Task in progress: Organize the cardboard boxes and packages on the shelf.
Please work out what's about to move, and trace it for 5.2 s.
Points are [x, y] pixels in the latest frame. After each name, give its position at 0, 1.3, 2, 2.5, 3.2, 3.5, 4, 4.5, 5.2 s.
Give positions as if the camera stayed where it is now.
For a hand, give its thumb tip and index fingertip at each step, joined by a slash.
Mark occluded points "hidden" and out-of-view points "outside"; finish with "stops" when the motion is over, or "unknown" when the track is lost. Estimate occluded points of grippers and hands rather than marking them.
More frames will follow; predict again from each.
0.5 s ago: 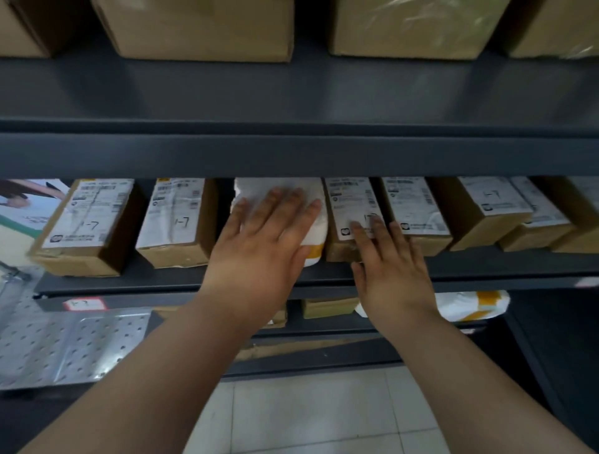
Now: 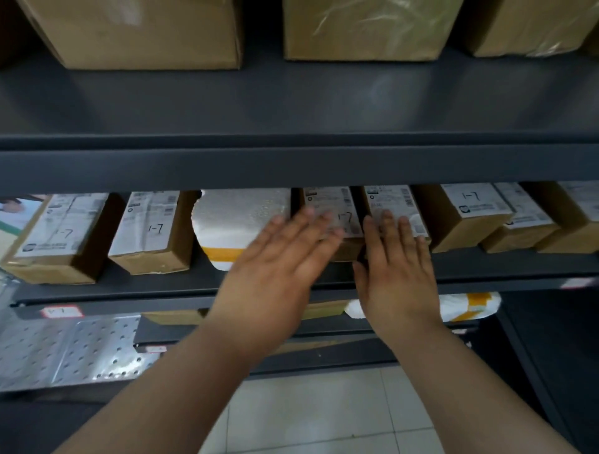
left hand: [291, 276]/[331, 224] [412, 274]/[427, 218] [441, 266]/[460, 210] [484, 250]/[508, 190] [489, 248]/[509, 189] [486, 251]/[510, 191] [483, 249]/[514, 189] [437, 316]/[458, 261] [234, 394]/[239, 349]
right hand: [361, 258]/[376, 218] [466, 256]/[472, 210] [504, 239]/[501, 214] [578, 224]/[591, 194] [576, 227]/[593, 191] [523, 237]/[520, 199] [516, 235]/[516, 197] [488, 296]/[489, 257] [290, 378]/[289, 336]

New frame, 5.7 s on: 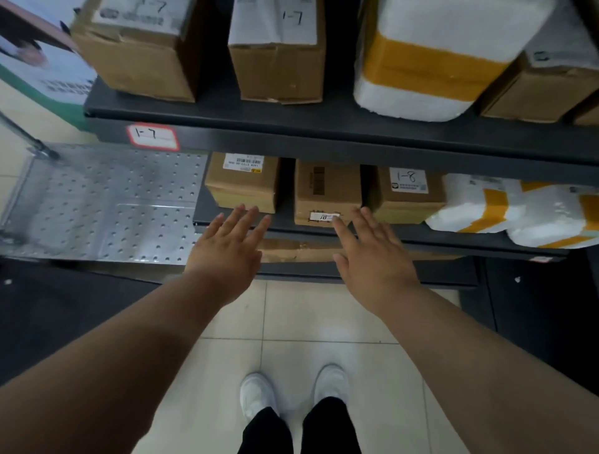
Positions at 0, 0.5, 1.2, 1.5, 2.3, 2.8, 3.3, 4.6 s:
white foam package with yellow tape: [475, 203] [475, 203] [475, 203] [475, 203] [475, 203] [475, 203] [475, 203] [463, 193]
left hand: [262, 243]/[265, 205] [258, 195]/[259, 164] [268, 203]/[259, 172] [270, 200]/[262, 167] [350, 222]/[351, 189] [350, 224]/[352, 188] [374, 229]/[375, 193] [466, 241]/[473, 200]
right hand: [335, 244]/[334, 206] [319, 212]/[317, 180] [315, 206]/[318, 175] [316, 206]/[317, 174] [402, 216]/[407, 182] [386, 223]/[393, 187] [393, 219]/[399, 186] [498, 219]/[500, 194]

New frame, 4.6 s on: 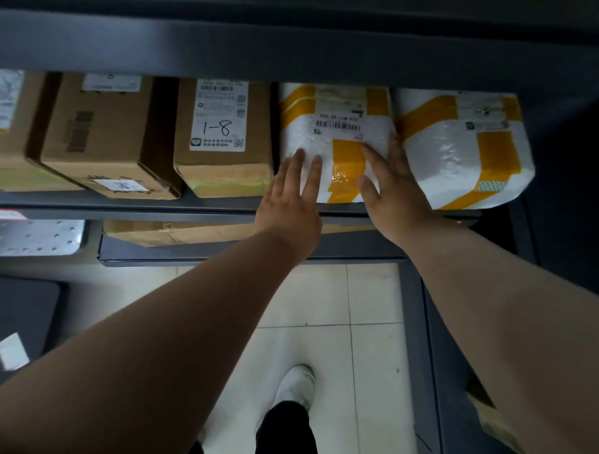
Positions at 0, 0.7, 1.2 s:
left hand: [316, 207]/[313, 147] [335, 198]/[354, 146] [330, 197]/[344, 146]
right hand: [359, 173]/[364, 137] [459, 193]/[461, 154] [463, 187]/[478, 144]

